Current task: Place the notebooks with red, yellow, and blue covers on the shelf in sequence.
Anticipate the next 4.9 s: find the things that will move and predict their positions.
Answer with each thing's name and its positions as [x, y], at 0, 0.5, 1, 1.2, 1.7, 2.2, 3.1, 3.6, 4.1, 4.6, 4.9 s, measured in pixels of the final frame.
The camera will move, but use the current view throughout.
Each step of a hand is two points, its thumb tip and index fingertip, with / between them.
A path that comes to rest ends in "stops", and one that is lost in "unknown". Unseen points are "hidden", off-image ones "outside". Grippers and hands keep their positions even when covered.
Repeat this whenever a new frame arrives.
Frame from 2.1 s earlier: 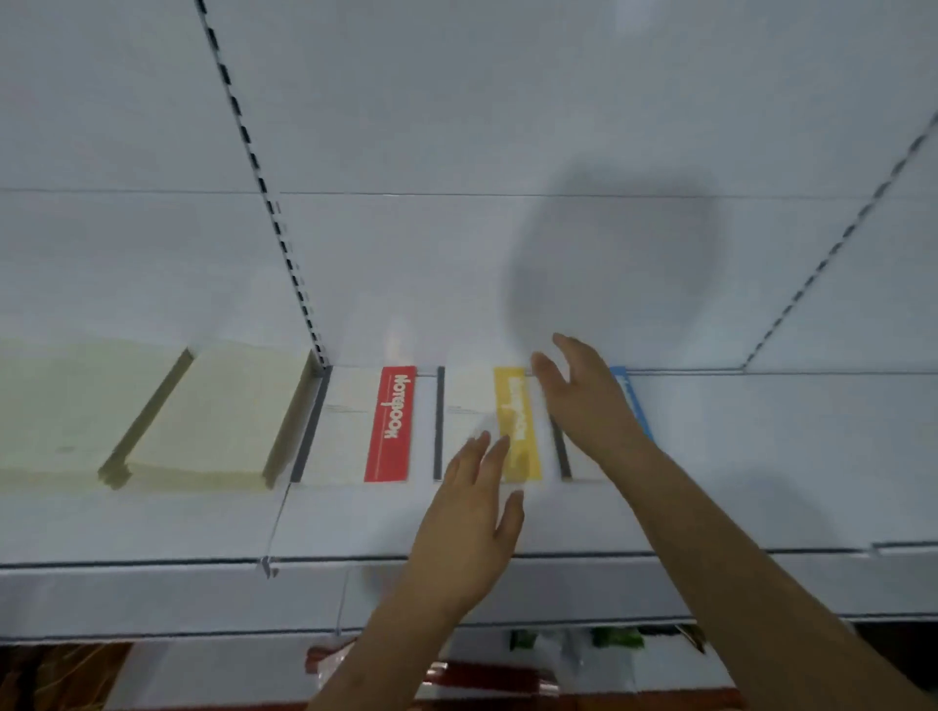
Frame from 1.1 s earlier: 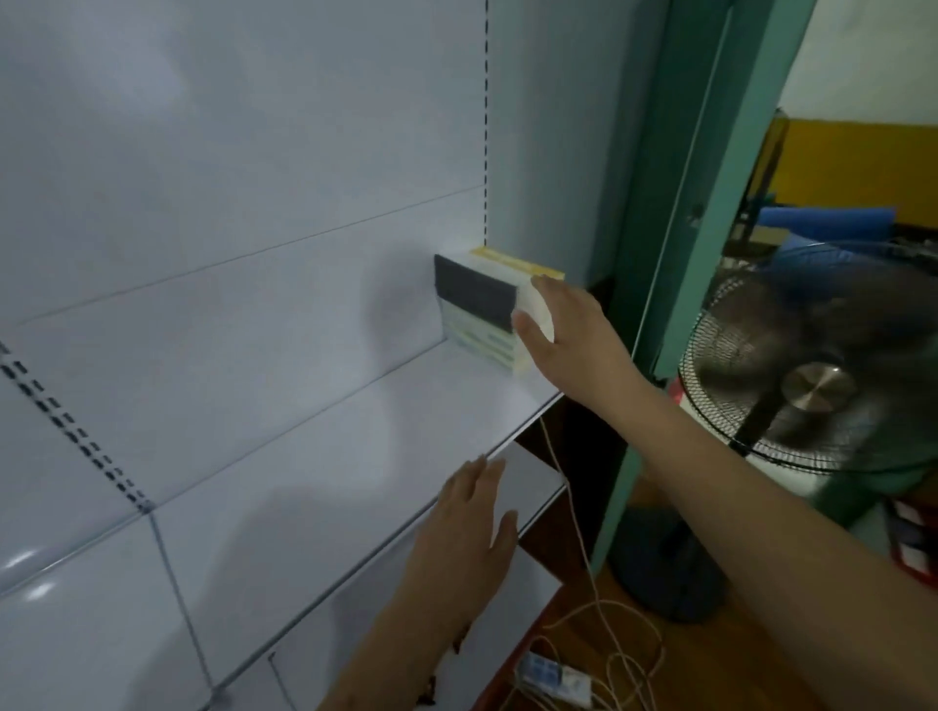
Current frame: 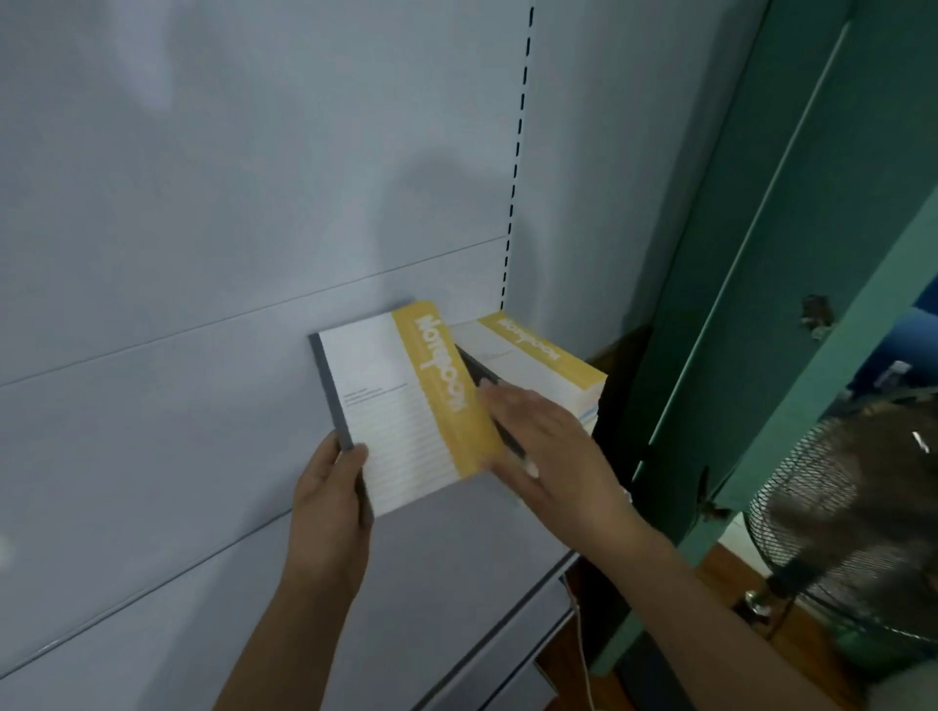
yellow-striped notebooks (pair): [407, 408] [407, 475] [392, 489] [381, 540] outside outside outside outside outside stops
left hand: [367, 447]/[379, 417] [370, 489]/[374, 467] [400, 520]/[387, 493] [350, 587]/[341, 561] outside unknown
right hand: [480, 449]/[482, 389] [526, 399]/[527, 388] [459, 508]/[442, 471] [412, 478]/[403, 463] outside outside unknown

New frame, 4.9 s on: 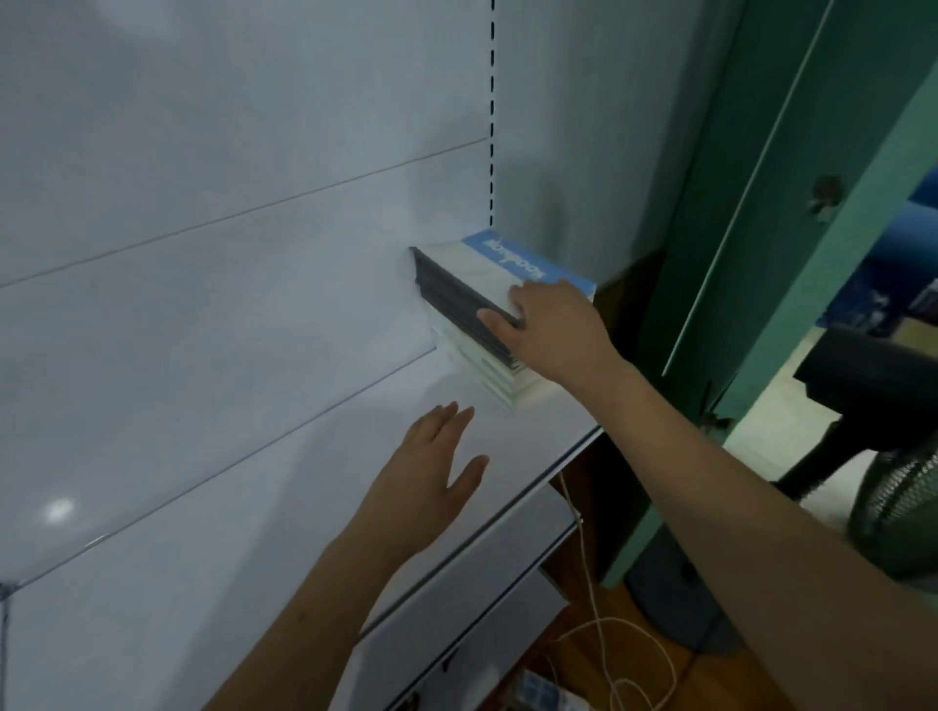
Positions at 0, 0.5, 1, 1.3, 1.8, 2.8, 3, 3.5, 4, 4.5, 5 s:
blue-striped notebooks (pair): [498, 271] [334, 327] [357, 387] [368, 351] [240, 534] outside outside outside outside stops
red-striped notebooks (pair): hidden hidden [495, 270] [495, 270] [495, 270] [495, 270] [495, 270] [495, 270] [495, 270] [495, 270] [398, 342]
left hand: [484, 453]/[470, 400] [342, 348]/[341, 332] [336, 377]/[349, 376] [312, 361]/[359, 351] [183, 547]/[198, 537] outside outside outside outside [442, 471]/[423, 400] [367, 316]/[387, 316]
right hand: [486, 303]/[528, 324] [451, 329]/[456, 301] [494, 290]/[501, 311] [389, 406]/[390, 390] [236, 450]/[237, 449] outside outside outside outside [470, 256]/[505, 235] [404, 383]/[400, 356]

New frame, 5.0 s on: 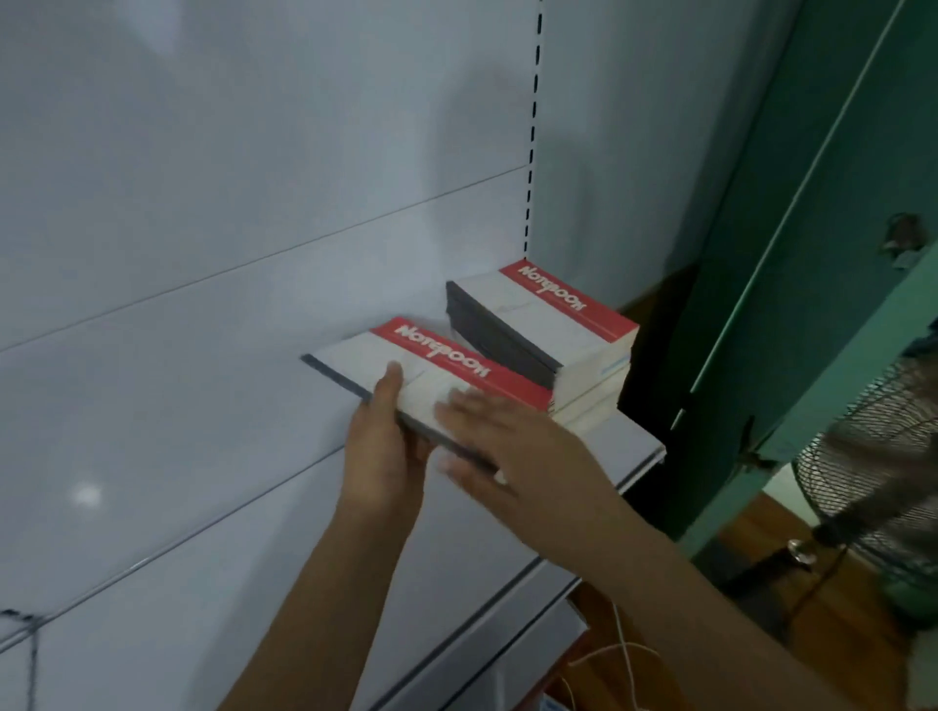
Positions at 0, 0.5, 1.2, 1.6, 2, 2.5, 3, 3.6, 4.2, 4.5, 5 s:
red-striped notebooks (pair): [428, 381] [380, 470] [294, 557] [74, 710] outside outside outside stops
yellow-striped notebooks (pair): hidden [557, 299] [557, 299] [557, 299] [557, 299] [557, 299] [557, 299] [557, 299] [467, 365] [412, 414] [438, 428]
left hand: [401, 367]/[420, 361] [332, 436]/[346, 439] [223, 566]/[223, 542] outside outside outside outside [449, 566]/[442, 489] [430, 396]/[459, 390] [387, 408]/[395, 399] [396, 412]/[420, 411]
right hand: [441, 453]/[435, 412] [521, 350]/[535, 370] [293, 490]/[289, 478] [78, 655]/[55, 647] outside outside outside [465, 359]/[507, 316] [477, 447]/[481, 420] [537, 361]/[564, 322] [533, 374]/[531, 357]

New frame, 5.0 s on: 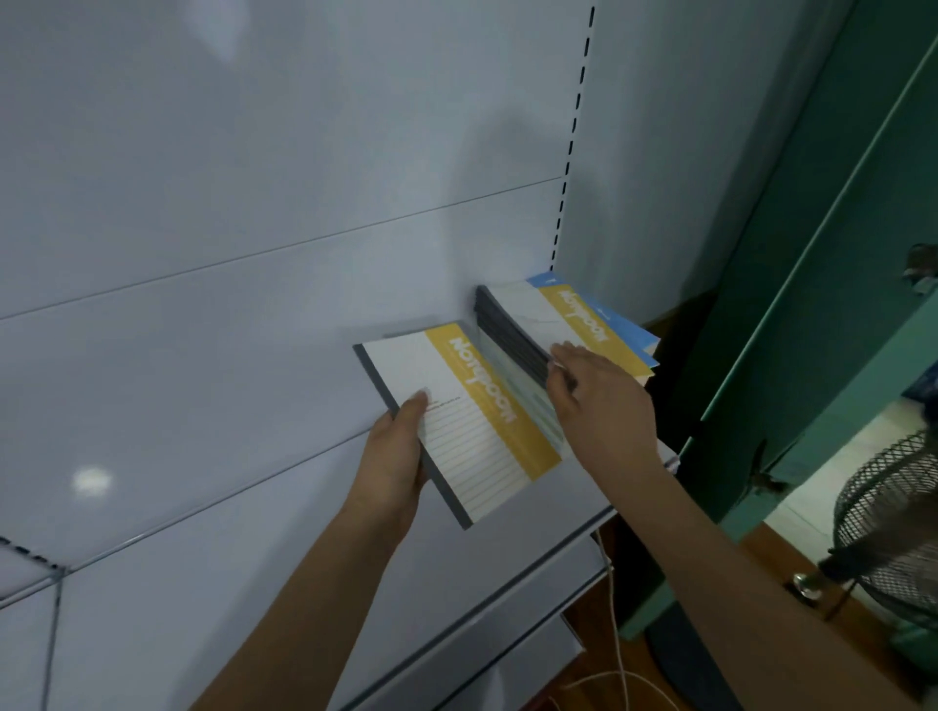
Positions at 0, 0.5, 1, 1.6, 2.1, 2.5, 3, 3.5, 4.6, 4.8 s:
yellow-striped notebooks (pair): [457, 421] [413, 399] [7, 627] outside outside outside stops
left hand: [426, 393]/[448, 395] [381, 390]/[400, 388] outside outside outside outside outside outside unknown
right hand: [558, 369]/[556, 353] [405, 487]/[397, 452] [53, 525]/[40, 541] outside outside outside outside outside outside outside

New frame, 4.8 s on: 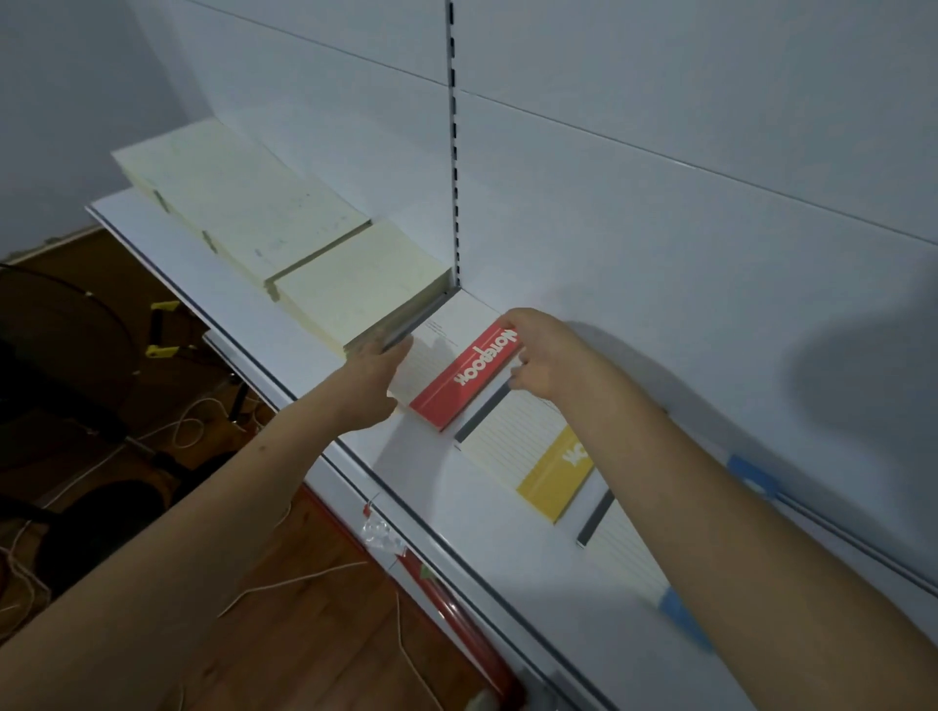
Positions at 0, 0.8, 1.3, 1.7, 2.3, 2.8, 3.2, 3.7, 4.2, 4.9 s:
blue-striped notebooks (pair): hidden hidden hidden hidden hidden outside outside [706, 560] [697, 538] hidden

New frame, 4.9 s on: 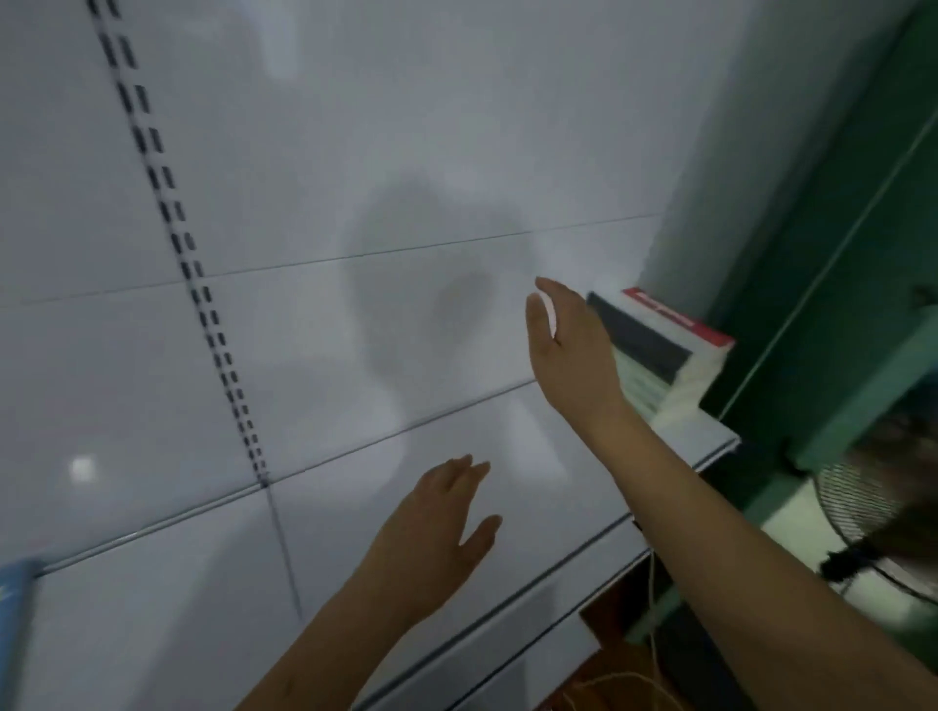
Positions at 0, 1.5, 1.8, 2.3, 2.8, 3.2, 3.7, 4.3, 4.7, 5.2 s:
red-striped notebooks (pair): [663, 318] [574, 385] [592, 392] [606, 359] [434, 458] outside outside outside outside hidden
left hand: [502, 508]/[489, 445] [601, 365]/[595, 362] [610, 368]/[612, 367] [609, 345]/[613, 344] [411, 452]/[406, 451] outside outside outside outside unknown
right hand: [532, 299]/[538, 280] [686, 332]/[671, 339] [678, 349]/[679, 338] [652, 404]/[634, 395] [456, 393]/[442, 404] [52, 578]/[12, 619] outside outside outside outside

